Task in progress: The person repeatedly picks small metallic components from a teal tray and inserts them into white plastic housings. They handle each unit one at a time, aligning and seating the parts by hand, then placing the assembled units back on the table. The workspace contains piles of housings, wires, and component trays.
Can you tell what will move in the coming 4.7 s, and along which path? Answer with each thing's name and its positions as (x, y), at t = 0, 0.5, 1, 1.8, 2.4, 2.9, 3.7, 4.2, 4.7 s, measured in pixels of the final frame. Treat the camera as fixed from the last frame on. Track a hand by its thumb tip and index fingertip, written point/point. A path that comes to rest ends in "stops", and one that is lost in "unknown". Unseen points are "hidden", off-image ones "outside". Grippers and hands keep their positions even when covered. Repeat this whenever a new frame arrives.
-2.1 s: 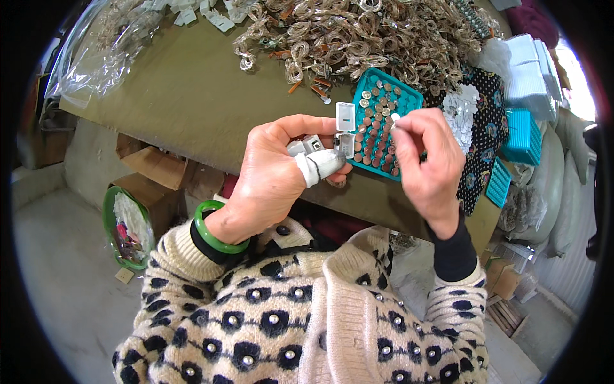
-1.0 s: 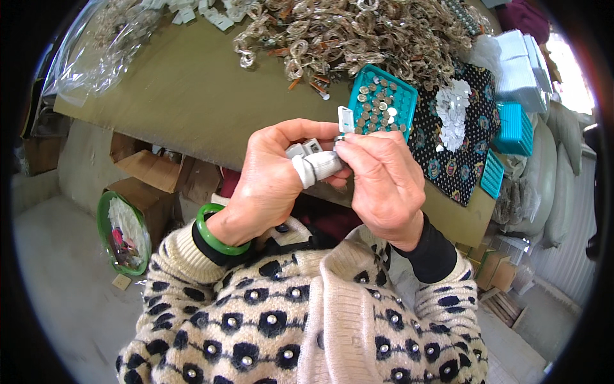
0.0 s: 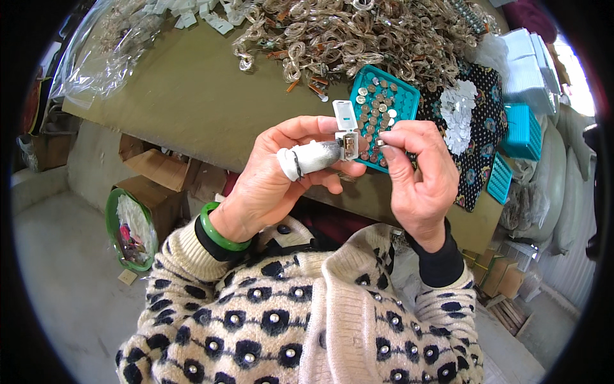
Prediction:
white hinged plastic housing with wire: (347, 132) (335, 136) (337, 141) (353, 145) (345, 152) (329, 161) (326, 155) (330, 162) (342, 172)
silver button cell battery: (381, 142) (341, 141) (334, 150) hidden hidden hidden hidden hidden hidden
small white plastic tab: hidden hidden hidden hidden hidden hidden (442, 152) (442, 151) (368, 165)
left hand: (320, 143)/(338, 122) (310, 148)/(326, 130) (315, 151)/(326, 136) (322, 149)/(336, 139) (322, 155)/(326, 141) (309, 147)/(311, 149) (298, 147)/(311, 136) (304, 155)/(317, 142) (311, 162)/(337, 147)
right hand: (386, 143)/(389, 135) (350, 145)/(355, 136) (341, 160)/(349, 147) (367, 137)/(368, 110) (352, 141)/(358, 133) (318, 164)/(325, 140) (437, 156)/(446, 154) (439, 159)/(444, 160) (383, 169)/(384, 165)

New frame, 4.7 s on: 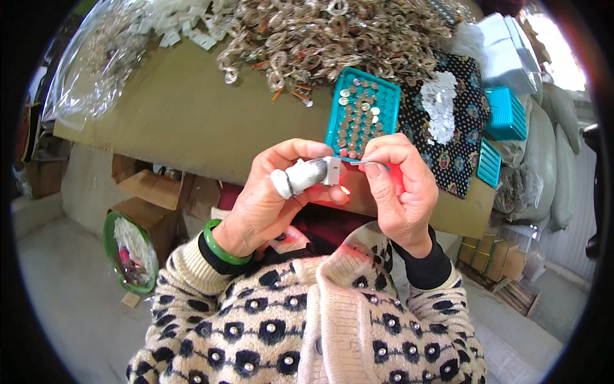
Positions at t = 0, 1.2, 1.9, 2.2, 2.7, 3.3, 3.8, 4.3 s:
white hinged plastic housing with wire: (332, 171) (327, 183) hidden hidden hidden hidden hidden hidden
coiled wire with small circuit board: (230, 74) (230, 74) (230, 74) (229, 70) (229, 108) (307, 120) (323, 157) (337, 164)
left hand: (302, 164)/(325, 148) (329, 175)/(319, 163) (215, 61)/(208, 45) (233, 77)/(221, 67) (262, 103)/(260, 97) (328, 194)/(328, 163) (304, 169)/(309, 153) (319, 162)/(322, 154)
right hand: (371, 165)/(371, 160) (353, 183)/(357, 180) (358, 182)/(361, 177) (351, 184)/(354, 180) (315, 116)/(301, 113) (315, 133)/(312, 127) (320, 174)/(324, 154) (341, 163)/(342, 147)

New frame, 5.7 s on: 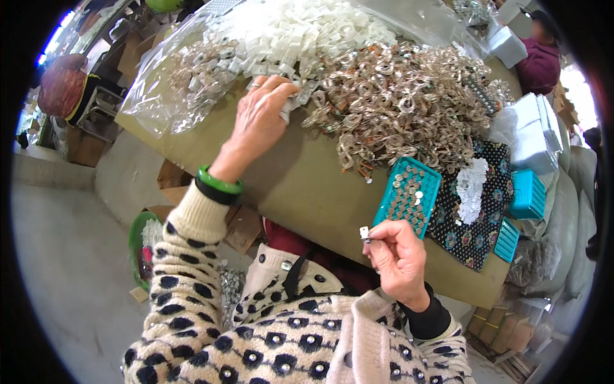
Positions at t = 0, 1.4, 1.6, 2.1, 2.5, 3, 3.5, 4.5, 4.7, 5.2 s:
coiled wire with small circuit board: (367, 240) (393, 237) (387, 238) (380, 232) (392, 243) (396, 246) (384, 254) (359, 272) (364, 267) (374, 263)
white hinged plastic housing: hidden (376, 209) (374, 212) (368, 210) (364, 208) (368, 206) (363, 209) (364, 237) (368, 232) (379, 220)
left hand: (282, 108)/(297, 95) (360, 221)/(374, 204) (362, 226)/(365, 206) (367, 230)/(361, 212) (363, 227)/(357, 208) (370, 219)/(365, 205) (361, 219)/(362, 195) (367, 242)/(363, 236) (365, 239)/(367, 226) (371, 234)/(373, 214)
right hand: (369, 241)/(373, 236) (393, 227)/(395, 223) (386, 227)/(386, 226) (384, 225)/(385, 221) (382, 230)/(380, 223) (386, 226)/(388, 224) (376, 232)/(381, 224) (431, 218)/(432, 216) (419, 217)/(424, 215) (420, 223)/(423, 219)

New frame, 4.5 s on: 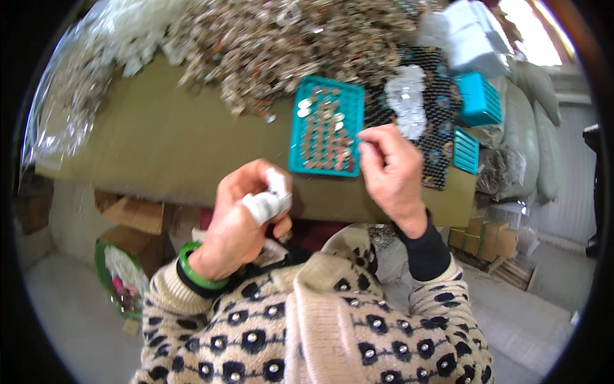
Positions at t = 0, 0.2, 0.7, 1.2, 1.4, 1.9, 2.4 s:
coiled wire with small circuit board: (286, 233) (289, 226) (304, 215) (302, 215) (301, 215) (299, 215) (296, 208)
white hinged plastic housing: (278, 188) (283, 180) (295, 162) (310, 160) (309, 161) (303, 173) (310, 155)
silver button cell battery: hidden (346, 136) (345, 143) (305, 171) (303, 172) (300, 180) (305, 166)
left hand: (284, 194)/(278, 187) (281, 191)/(279, 175) (288, 182)/(287, 156) (307, 183)/(303, 159) (306, 183)/(302, 159) (300, 188)/(297, 171) (284, 168)/(302, 148)
right hand: (365, 143)/(365, 140) (349, 145)/(355, 141) (352, 152)/(354, 146) (324, 174)/(317, 162) (326, 171)/(324, 160) (342, 161)/(341, 154) (349, 137)/(353, 132)

